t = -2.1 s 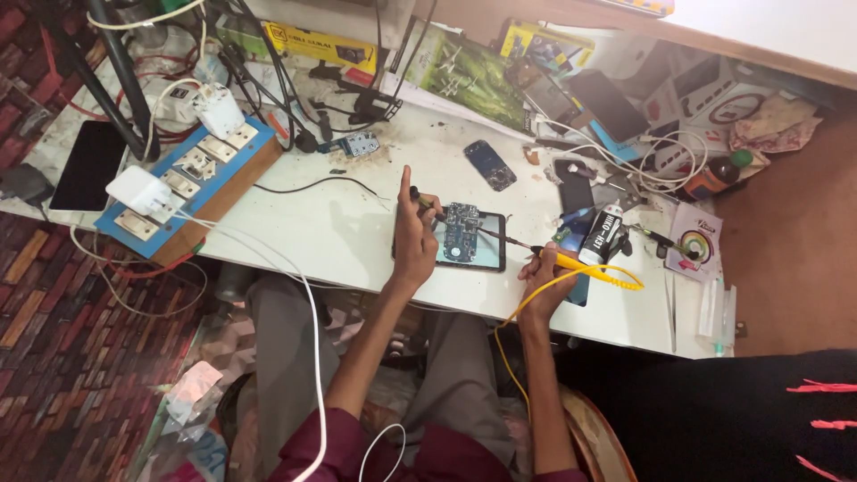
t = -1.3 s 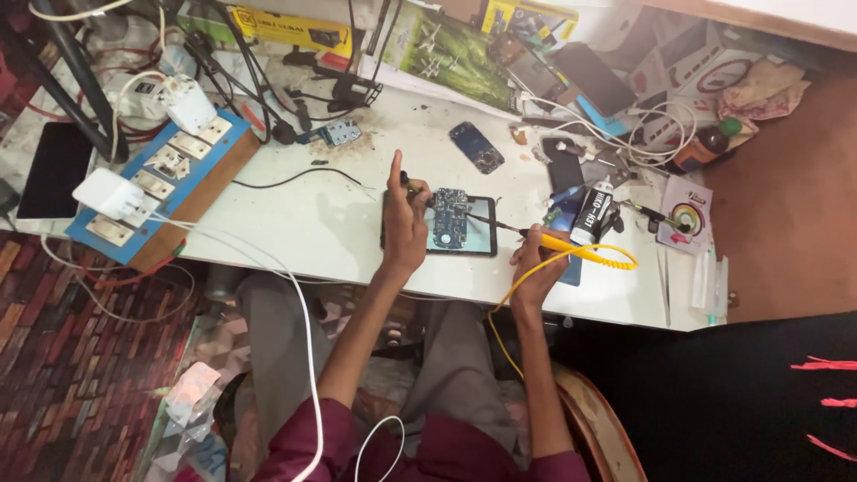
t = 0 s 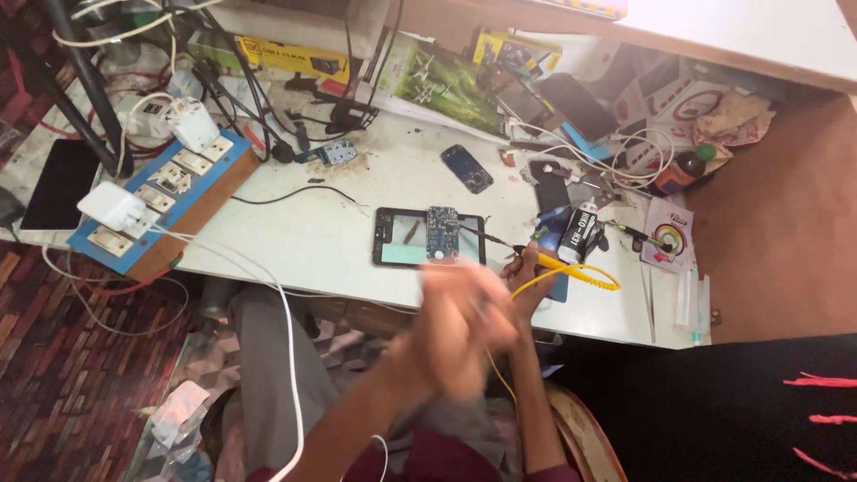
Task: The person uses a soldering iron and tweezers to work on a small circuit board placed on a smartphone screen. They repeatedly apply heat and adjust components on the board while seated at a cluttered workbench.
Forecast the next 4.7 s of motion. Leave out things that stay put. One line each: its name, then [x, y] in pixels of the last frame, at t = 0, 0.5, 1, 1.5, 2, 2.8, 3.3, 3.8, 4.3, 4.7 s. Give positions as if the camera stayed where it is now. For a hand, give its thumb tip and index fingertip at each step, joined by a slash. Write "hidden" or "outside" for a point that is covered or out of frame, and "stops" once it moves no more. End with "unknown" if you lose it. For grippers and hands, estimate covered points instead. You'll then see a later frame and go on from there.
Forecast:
yellow soldering iron: [544, 260] [553, 285] [538, 279] [538, 291] [528, 310] [529, 285] [524, 344] [495, 335] [482, 322] [483, 320]
thin black and yellow hand tool: [479, 303] hidden hidden hidden [362, 278] [374, 227] [372, 296] [339, 285] [314, 272] [303, 269]
left hand: [490, 321]/[485, 269] outside outside/[429, 418] outside/[484, 436] [373, 290]/[365, 248] [371, 217]/[368, 198] [373, 292]/[360, 260] [337, 281]/[326, 250] [319, 271]/[305, 237] [309, 266]/[295, 231]
right hand: [534, 243]/[532, 248] [539, 268]/[532, 274] [528, 264]/[525, 269] [527, 278]/[525, 283] [519, 294]/[510, 300] [517, 270]/[513, 276] [511, 328]/[509, 334] [481, 318]/[481, 323] [473, 304]/[469, 311] [472, 303]/[470, 309]

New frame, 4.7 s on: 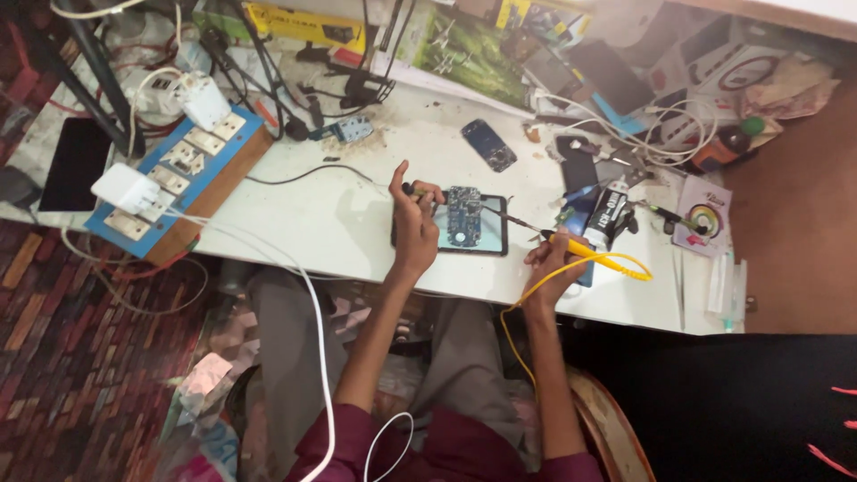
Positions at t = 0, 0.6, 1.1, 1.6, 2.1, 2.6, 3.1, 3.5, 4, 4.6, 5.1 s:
yellow soldering iron: [572, 245] [560, 242] [546, 243] [539, 245] [530, 229] [523, 226] [522, 233] [515, 233] [517, 238] [526, 240] [513, 234]
thin black and yellow hand tool: [418, 195] [415, 193] [410, 190] [392, 200] [394, 185] [384, 182] [376, 186] [369, 188] [377, 190] [381, 191] [368, 185]
left hand: [427, 191]/[407, 163] [419, 187]/[409, 161] [414, 184]/[409, 162] [397, 200]/[389, 173] [399, 179]/[389, 154] [389, 177]/[379, 151] [378, 181]/[370, 155] [376, 184]/[366, 158] [383, 188]/[379, 176] [387, 184]/[382, 181] [371, 182]/[367, 171]
right hand: [561, 230]/[558, 235] [547, 226]/[547, 231] [534, 227]/[534, 234] [530, 228]/[524, 237] [517, 212]/[513, 218] [510, 209]/[505, 216] [510, 215]/[505, 222] [500, 219]/[496, 223] [501, 221]/[499, 225] [510, 225]/[509, 229] [499, 218]/[498, 225]

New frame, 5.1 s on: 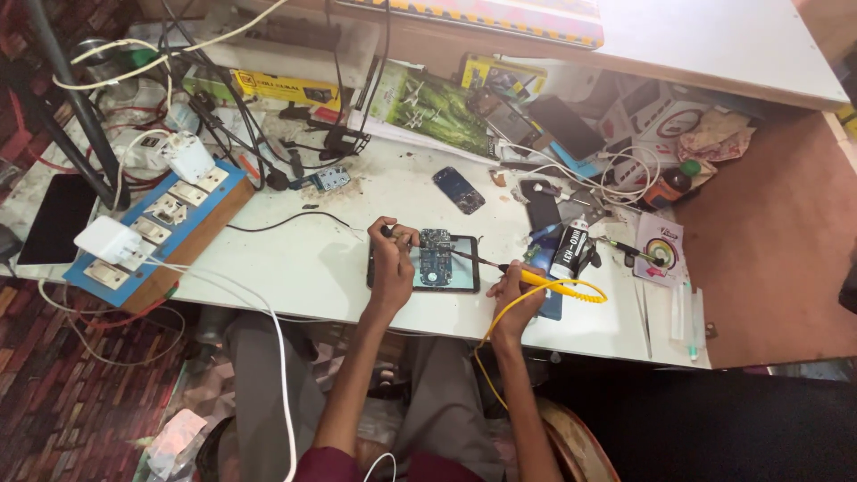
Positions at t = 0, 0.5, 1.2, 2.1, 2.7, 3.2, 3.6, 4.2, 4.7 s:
left hand: [401, 234]/[397, 225] [410, 223]/[405, 217] [410, 221]/[401, 211] [408, 224]/[399, 217] [400, 229]/[393, 223] [392, 230]/[385, 222] [392, 226]/[386, 219] [401, 221]/[381, 201] [409, 229]/[394, 198]

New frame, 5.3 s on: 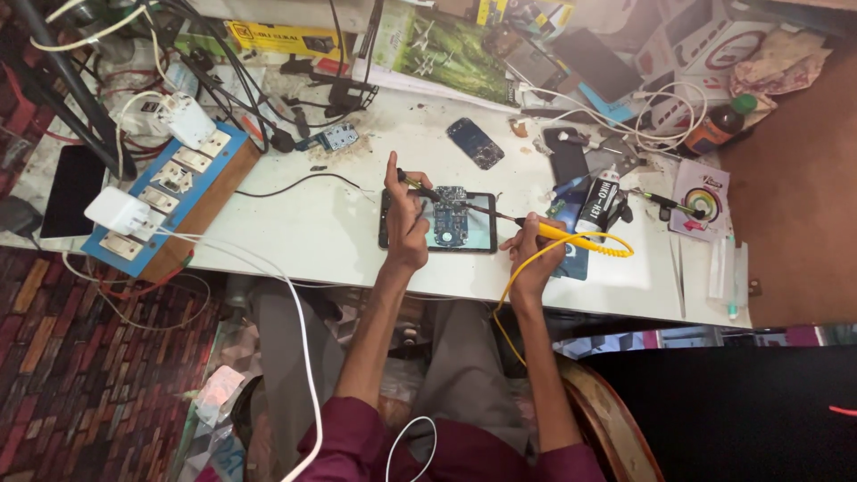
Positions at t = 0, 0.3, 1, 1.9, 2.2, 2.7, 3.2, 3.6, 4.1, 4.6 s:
thin black and yellow hand tool: [414, 185] [408, 184] [404, 197] [406, 192] [402, 195] [399, 195] [402, 186] [395, 187] [399, 192] [406, 188]
left hand: [423, 221]/[391, 152] [420, 190]/[388, 153] [407, 194]/[371, 158] [414, 192]/[380, 159] [428, 200]/[384, 161] [412, 202]/[384, 160] [407, 184]/[383, 152] [394, 181]/[388, 158] [406, 190]/[375, 159] [419, 220]/[380, 150]

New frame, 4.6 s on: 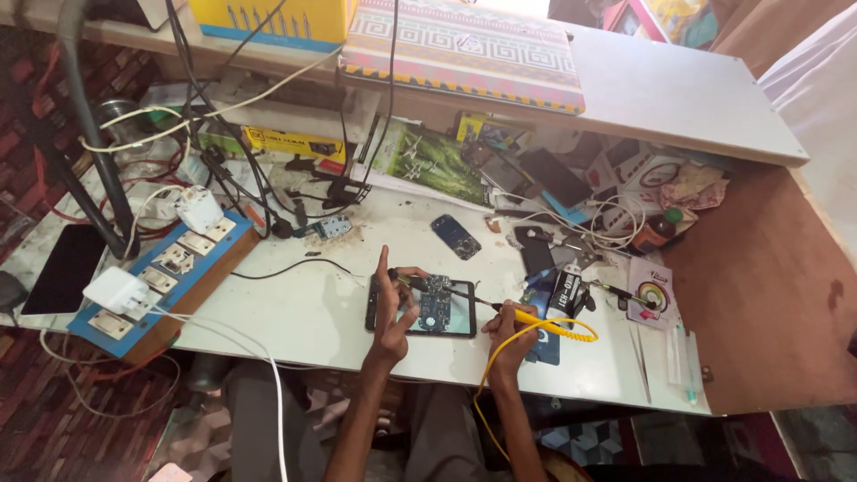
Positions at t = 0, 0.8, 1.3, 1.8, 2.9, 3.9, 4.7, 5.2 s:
yellow soldering iron: [524, 316] [526, 322] [524, 326] [522, 326] [529, 333] [525, 328] [518, 319] [516, 321]
thin black and yellow hand tool: [406, 280] [404, 291] [401, 293] [399, 295] [403, 301] [398, 297] [388, 291] [388, 290]
left hand: [417, 310]/[384, 246] [413, 301]/[396, 260] [408, 289]/[397, 267] [409, 294]/[391, 267] [413, 300]/[396, 273] [406, 296]/[389, 271] [393, 286]/[378, 264] [396, 286]/[377, 263]
right hand: [509, 302]/[506, 310] [510, 308]/[509, 315] [512, 311]/[508, 316] [507, 310]/[505, 315] [516, 318]/[510, 322] [510, 316]/[507, 318] [504, 302]/[502, 304] [501, 306]/[498, 310]

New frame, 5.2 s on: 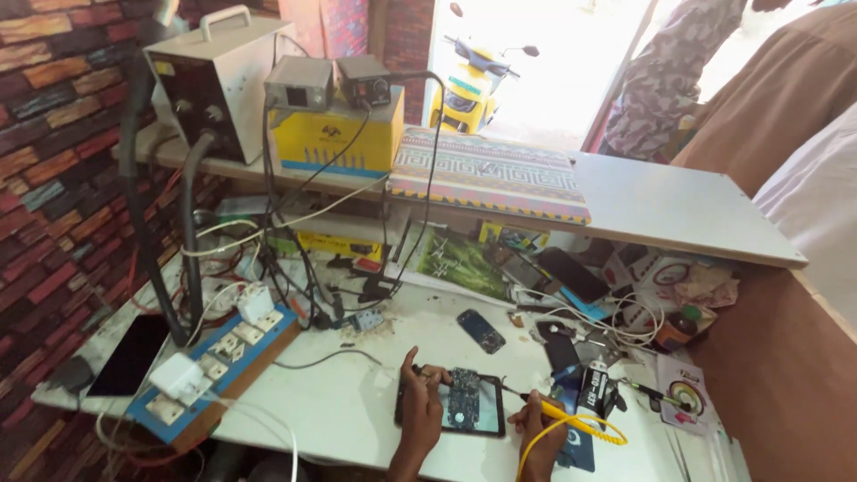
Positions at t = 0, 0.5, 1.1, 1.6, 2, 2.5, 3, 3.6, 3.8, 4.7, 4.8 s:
yellow soldering iron: [550, 410] [557, 415] [555, 416] [556, 417] [557, 421] [562, 425] [560, 430] [571, 427] [561, 429] stops
left hand: [435, 370]/[417, 348] [443, 378]/[423, 354] [437, 380]/[421, 356] [439, 379]/[420, 354] [436, 382]/[416, 356] [436, 378]/[409, 353] [439, 385]/[426, 362] [450, 387]/[418, 361] [446, 388]/[418, 362] [441, 385]/[427, 366] [441, 386]/[427, 366]
right hand: [534, 393]/[531, 398] [541, 400]/[536, 403] [538, 400]/[533, 404] [538, 401]/[535, 404] [540, 406]/[537, 409] [546, 407]/[545, 412] [543, 413]/[542, 419] [559, 410]/[551, 416] [548, 411]/[541, 418] stops

